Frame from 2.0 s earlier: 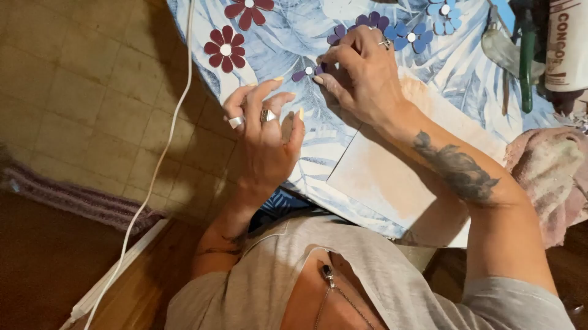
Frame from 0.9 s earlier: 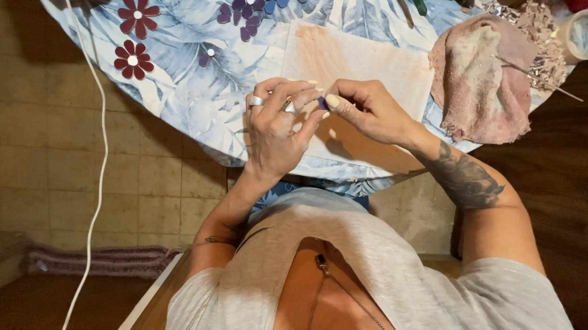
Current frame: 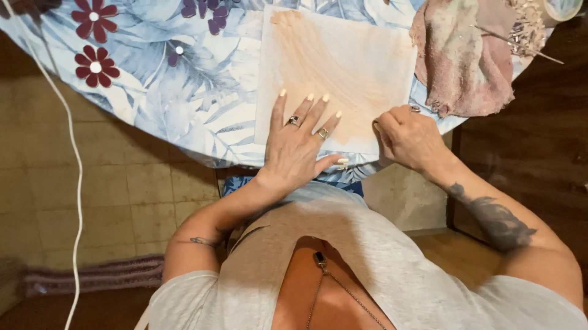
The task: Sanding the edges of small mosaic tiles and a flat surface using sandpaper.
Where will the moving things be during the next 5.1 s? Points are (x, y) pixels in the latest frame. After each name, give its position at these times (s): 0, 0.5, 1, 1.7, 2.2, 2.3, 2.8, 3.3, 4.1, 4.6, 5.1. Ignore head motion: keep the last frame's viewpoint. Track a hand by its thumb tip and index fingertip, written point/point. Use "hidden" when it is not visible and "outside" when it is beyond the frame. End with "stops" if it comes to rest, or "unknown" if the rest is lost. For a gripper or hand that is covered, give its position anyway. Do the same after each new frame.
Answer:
left hand: (344, 158)/(338, 115) (342, 167)/(336, 115) (342, 170)/(337, 118) (342, 172)/(336, 114) (341, 173)/(335, 115) (343, 173)/(336, 116) (341, 176)/(337, 114) (343, 175)/(339, 114) (359, 106)/(348, 110) (356, 126)/(344, 118) (342, 154)/(337, 111)
right hand: (381, 126)/(385, 127) (302, 61)/(318, 66) (274, 40)/(283, 35) (271, 24)/(276, 35) (337, 95)/(344, 90) (289, 51)/(299, 49) (365, 120)/(372, 114) (379, 124)/(382, 119) (371, 99)/(373, 112) (363, 103)/(368, 111) (313, 46)/(316, 63)

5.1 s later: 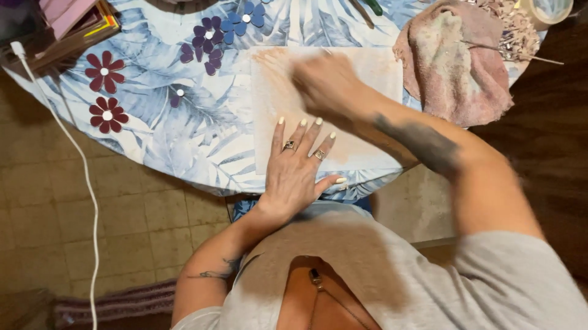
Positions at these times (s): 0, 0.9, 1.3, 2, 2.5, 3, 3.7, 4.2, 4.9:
left hand: (341, 177)/(332, 136) (339, 186)/(329, 139) (341, 188)/(331, 136) (347, 189)/(335, 135) (348, 191)/(336, 138) (337, 136)/(333, 114) (338, 150)/(328, 123) (316, 178)/(307, 137) (320, 187)/(308, 138)
right hand: (305, 77)/(309, 93) (292, 87)/(296, 87) (323, 108)/(326, 109) (309, 98)/(311, 98) (386, 131)/(393, 130) (352, 115)/(349, 125) (346, 125)/(353, 134) (266, 61)/(269, 69) (258, 68)/(266, 63)

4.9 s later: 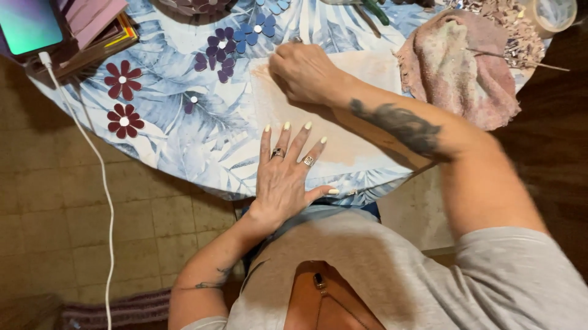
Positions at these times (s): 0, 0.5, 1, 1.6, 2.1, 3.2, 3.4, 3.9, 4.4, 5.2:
left hand: (336, 190)/(325, 141) (334, 154)/(326, 127) (337, 141)/(333, 134) (335, 179)/(327, 140) (335, 184)/(326, 143) (334, 145)/(325, 141) (333, 144)/(329, 140) (334, 174)/(326, 142) (335, 176)/(324, 140) (337, 185)/(322, 142)
right hand: (275, 74)/(282, 70) (345, 139)/(350, 142) (340, 132)/(347, 148) (284, 86)/(296, 94) (376, 135)/(378, 134) (344, 129)/(349, 143) (342, 133)/(349, 146) (387, 134)/(393, 132) (303, 107)/(307, 106) (349, 130)/(349, 124)

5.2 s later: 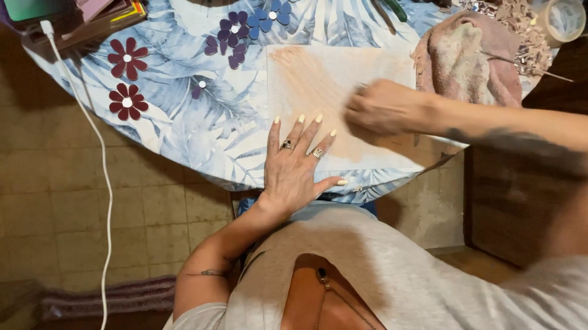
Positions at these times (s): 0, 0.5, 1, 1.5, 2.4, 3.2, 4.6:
left hand: (346, 180)/(333, 135) (350, 142)/(341, 142) (356, 146)/(348, 132) (339, 167)/(337, 131) (348, 175)/(333, 135) (349, 140)/(360, 117) (348, 170)/(340, 133)
right hand: (359, 125)/(359, 119) (358, 121)/(358, 127) (364, 131)/(367, 130) (300, 51)/(301, 62) (351, 116)/(352, 114) (357, 131)/(358, 137) (367, 129)/(369, 129)

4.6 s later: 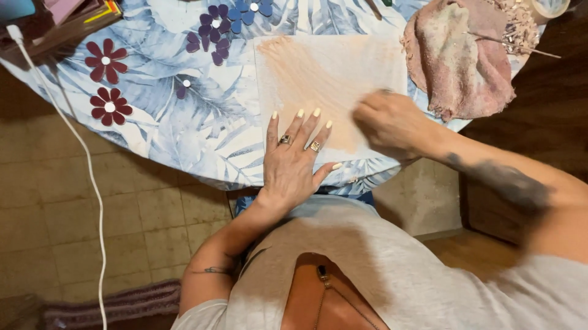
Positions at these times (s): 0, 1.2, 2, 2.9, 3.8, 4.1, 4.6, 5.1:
purple petal-shaped mosaic tile: hidden (335, 127) (334, 134) (333, 130) (333, 132) (333, 133) (276, 130) (174, 112)
left hand: (340, 163)/(330, 126) (339, 137)/(345, 108) (339, 138)/(342, 117) (340, 139)/(344, 115) (336, 139)/(339, 117) (338, 141)/(340, 118) (273, 140)/(265, 130) (164, 115)/(160, 113)
right hand: (357, 120)/(359, 119) (339, 119)/(336, 135) (328, 118)/(329, 140) (350, 121)/(338, 140) (339, 145)/(338, 146) (341, 148)/(337, 148) (272, 135)/(278, 140) (206, 94)/(208, 84)

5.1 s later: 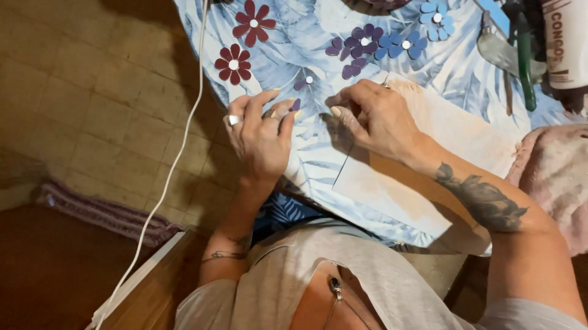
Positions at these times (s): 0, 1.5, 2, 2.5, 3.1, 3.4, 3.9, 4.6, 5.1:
purple petal-shaped mosaic tile: (295, 105) (306, 90) stops
purple petal-shaped mosaic tile: (347, 72) (347, 72) (347, 72) (347, 73) (376, 121) (391, 147) (420, 195) (419, 190) (419, 185)
left hand: (294, 109)/(290, 104) (297, 107)/(296, 96) (297, 108)/(300, 98) (299, 110)/(302, 104) (403, 181)/(387, 179) (434, 201)/(420, 199) (444, 200)/(427, 204) (437, 198)/(424, 204) (436, 199)/(442, 192)
right hand: (337, 108)/(343, 99) (305, 100)/(319, 89) (344, 129)/(351, 124) (344, 78)/(351, 64) (399, 186)/(417, 168) (421, 205)/(441, 187) (444, 209)/(435, 210) (441, 198)/(433, 213) (434, 191)/(426, 207)

